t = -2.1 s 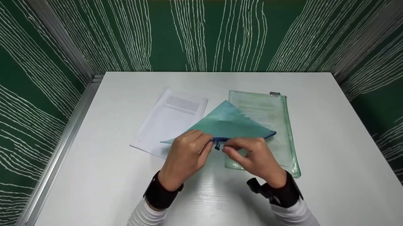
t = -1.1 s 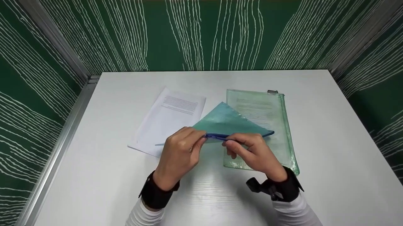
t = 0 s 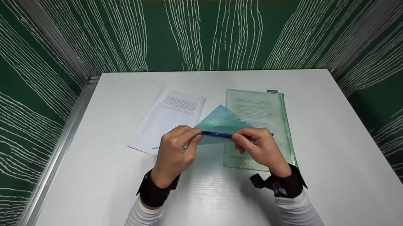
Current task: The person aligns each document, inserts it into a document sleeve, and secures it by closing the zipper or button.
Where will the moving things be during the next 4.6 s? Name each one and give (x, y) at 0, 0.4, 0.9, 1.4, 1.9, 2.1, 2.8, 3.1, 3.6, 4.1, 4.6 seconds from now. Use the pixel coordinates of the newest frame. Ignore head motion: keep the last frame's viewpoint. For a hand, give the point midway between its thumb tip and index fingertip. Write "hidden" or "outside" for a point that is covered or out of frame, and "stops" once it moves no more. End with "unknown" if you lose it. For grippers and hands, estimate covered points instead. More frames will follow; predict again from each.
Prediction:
blue mesh zipper document sleeve: (218, 126) (217, 125) (215, 126) (213, 127) (212, 129) (207, 131) (206, 131) (206, 131) (203, 131) stops
left hand: (211, 133) (209, 131) (206, 129) (202, 127) (200, 126) (195, 124) (193, 122) (192, 122) (186, 120) (184, 120) (182, 119)
right hand: (242, 140) (243, 139) (244, 138) (245, 136) (246, 135) (249, 133) (250, 133) (249, 133) (253, 130) stops

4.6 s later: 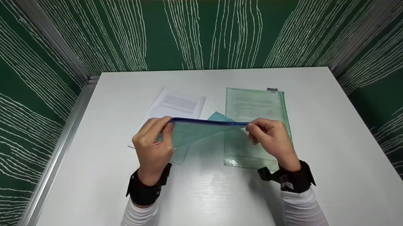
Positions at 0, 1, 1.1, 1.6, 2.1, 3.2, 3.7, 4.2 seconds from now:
left hand: (181, 119) (179, 118) (178, 118) (176, 117) (176, 117) (172, 117) (168, 117) (163, 116)
right hand: (256, 128) (261, 124) (263, 123) (265, 123) (269, 121) (274, 120) (277, 118) (282, 117)

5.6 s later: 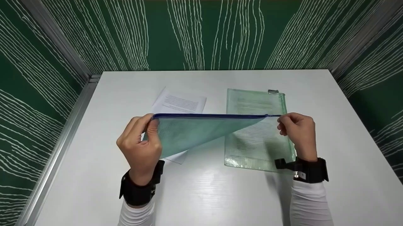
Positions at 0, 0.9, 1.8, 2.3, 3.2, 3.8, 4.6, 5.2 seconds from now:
blue mesh zipper document sleeve: (195, 131) (195, 131) (204, 138) (214, 140) (224, 135) (224, 143) (205, 135) (197, 134)
left hand: (163, 116) (169, 117) (199, 131) (224, 152) (227, 181) (223, 159) (195, 143) (168, 131)
right hand: (288, 118) (271, 117) (249, 127) (252, 131) (256, 128) (254, 126) (240, 122) (238, 120)

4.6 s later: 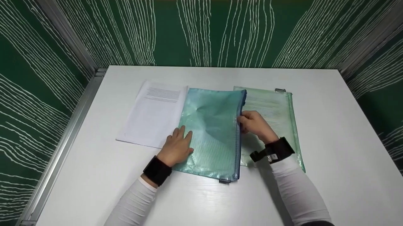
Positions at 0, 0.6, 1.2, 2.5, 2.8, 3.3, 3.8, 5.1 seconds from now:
blue mesh zipper document sleeve: (210, 132) (202, 131) stops
white printed paper document: (154, 114) (154, 114) (154, 114) (142, 112) (146, 100) (188, 98) (227, 124) (233, 152)
left hand: (200, 140) (174, 127) (137, 126) (125, 114) (127, 107) (160, 112) (198, 124) (198, 105)
right hand: (246, 120) (244, 119) (208, 115) (174, 126) (180, 121) (218, 104) (262, 117) (264, 137)

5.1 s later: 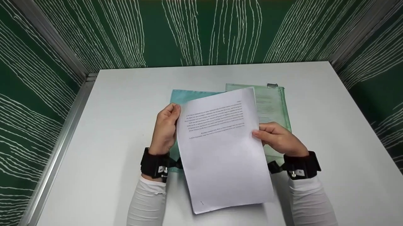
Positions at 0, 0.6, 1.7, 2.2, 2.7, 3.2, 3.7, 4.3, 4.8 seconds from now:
blue mesh zipper document sleeve: (181, 98) (181, 98) (181, 98) (200, 129) (197, 128) (192, 123) (185, 122) (182, 117) (179, 114)
white printed paper document: (224, 151) (230, 149) (264, 127) (275, 125) (274, 125) (273, 125) (266, 128) (264, 126) (250, 137)
left hand: (189, 105) (189, 104) (221, 130) (227, 144) (225, 149) (207, 143) (200, 140) (195, 138) (194, 135)
right hand: (257, 133) (262, 129) (301, 114) (311, 112) unknown

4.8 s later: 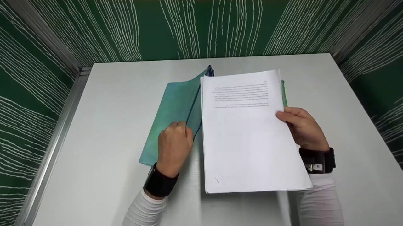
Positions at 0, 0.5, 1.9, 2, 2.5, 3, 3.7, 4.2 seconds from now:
blue mesh zipper document sleeve: (174, 117) (177, 118) (185, 126) (185, 125) (187, 126) (190, 122) (196, 115) (195, 113)
white printed paper document: (249, 133) (255, 142) (246, 133) (246, 133) (246, 135) (245, 131) (245, 124) (239, 123)
left hand: (192, 132) (194, 134) (211, 145) (212, 146) (216, 148) (213, 147) (206, 148) (205, 146)
right hand: (282, 112) (278, 114) (278, 111) (278, 111) (273, 115) (276, 111) (279, 110) (277, 108)

